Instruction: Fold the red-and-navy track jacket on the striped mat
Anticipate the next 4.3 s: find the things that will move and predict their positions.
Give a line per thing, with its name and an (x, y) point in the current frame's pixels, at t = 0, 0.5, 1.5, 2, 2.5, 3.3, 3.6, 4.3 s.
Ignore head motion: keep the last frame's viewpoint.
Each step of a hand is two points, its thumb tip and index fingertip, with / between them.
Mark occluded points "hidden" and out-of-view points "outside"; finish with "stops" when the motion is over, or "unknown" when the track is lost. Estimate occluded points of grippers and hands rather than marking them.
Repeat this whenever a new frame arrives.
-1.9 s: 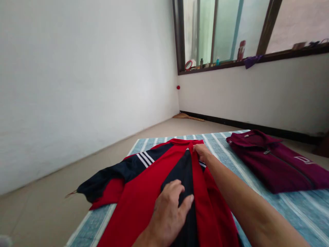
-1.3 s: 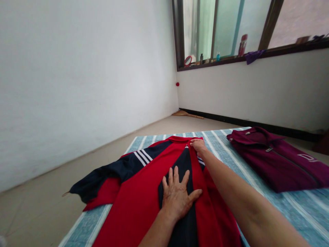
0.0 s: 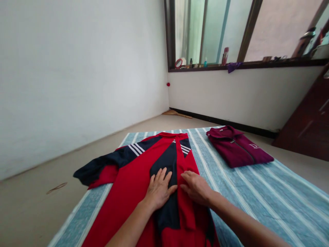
red-and-navy track jacket: (149, 183) (153, 183) (154, 177) (154, 175) (156, 174) (156, 176) (156, 175) (152, 183)
left hand: (175, 186)/(171, 174) (185, 185)/(187, 183) (170, 186)/(167, 184) (168, 185)/(167, 185) (177, 162)/(180, 161) (184, 166)/(184, 160) (185, 164)/(185, 161) (186, 177)/(187, 169)
right hand: (183, 185)/(181, 182) (191, 191)/(189, 197) (183, 182)/(181, 184) unknown

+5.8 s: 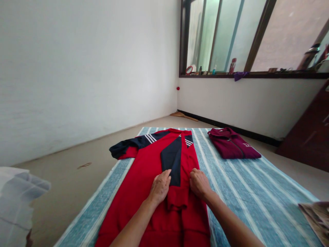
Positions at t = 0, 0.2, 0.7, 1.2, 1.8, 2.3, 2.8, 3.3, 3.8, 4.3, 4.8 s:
left hand: (170, 177)/(173, 170) (172, 180)/(172, 172) (176, 184)/(174, 174) (180, 197)/(174, 175) (175, 201)/(171, 185) (166, 199)/(167, 186) (156, 199)/(156, 190) (139, 200)/(139, 194) stops
right hand: (193, 178)/(190, 181) (196, 175)/(193, 179) (183, 181)/(182, 172) (178, 195)/(182, 179) (175, 205)/(180, 184) (167, 197)/(173, 179) (165, 190)/(170, 176) stops

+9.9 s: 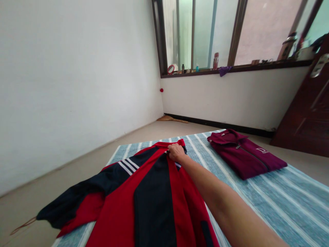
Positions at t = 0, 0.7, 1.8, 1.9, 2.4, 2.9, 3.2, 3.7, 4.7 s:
red-and-navy track jacket: (144, 199) (145, 201) (145, 200) (144, 201) (143, 201) (147, 201) (149, 213) (147, 242) outside
right hand: (167, 154)/(168, 150) (179, 147)/(180, 144) (183, 140)/(186, 142) (183, 144)/(185, 144) (183, 143)/(186, 143) (184, 148)/(188, 144) (189, 168)/(189, 166) (190, 209)/(192, 203) unknown

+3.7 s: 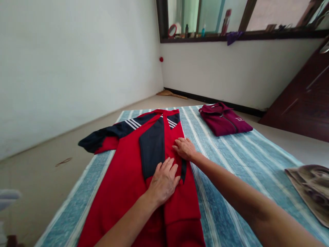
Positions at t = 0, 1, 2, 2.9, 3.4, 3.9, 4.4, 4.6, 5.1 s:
red-and-navy track jacket: (144, 159) (145, 169) (146, 163) (145, 163) (145, 166) (145, 171) stops
left hand: (177, 177)/(177, 168) (175, 220)/(165, 202) (181, 207)/(171, 192) (177, 222)/(164, 200) (180, 228)/(166, 205) (177, 229)/(168, 207) (174, 232)/(173, 213) (168, 235)/(170, 217) (164, 234)/(171, 218)
right hand: (172, 149)/(174, 147) (200, 224)/(199, 199) (191, 217)/(190, 197) (194, 227)/(184, 220) (197, 235)/(186, 227) outside/(193, 238) outside outside (176, 212)/(176, 193)

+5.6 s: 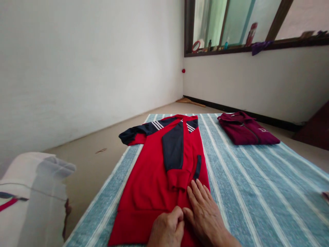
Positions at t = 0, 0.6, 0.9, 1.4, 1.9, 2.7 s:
red-and-navy track jacket: (166, 163) (163, 161) (163, 160) (164, 158) (163, 157) (163, 160)
left hand: (176, 221)/(182, 226) (172, 171)/(163, 163) (172, 159)/(168, 155) (162, 142)/(157, 142) (161, 146)/(160, 143) (167, 169)/(163, 166)
right hand: (186, 205)/(186, 188) (182, 215)/(183, 193) (181, 215)/(183, 192) (178, 168)/(182, 169) (177, 155)/(176, 153) (187, 165)/(180, 159)

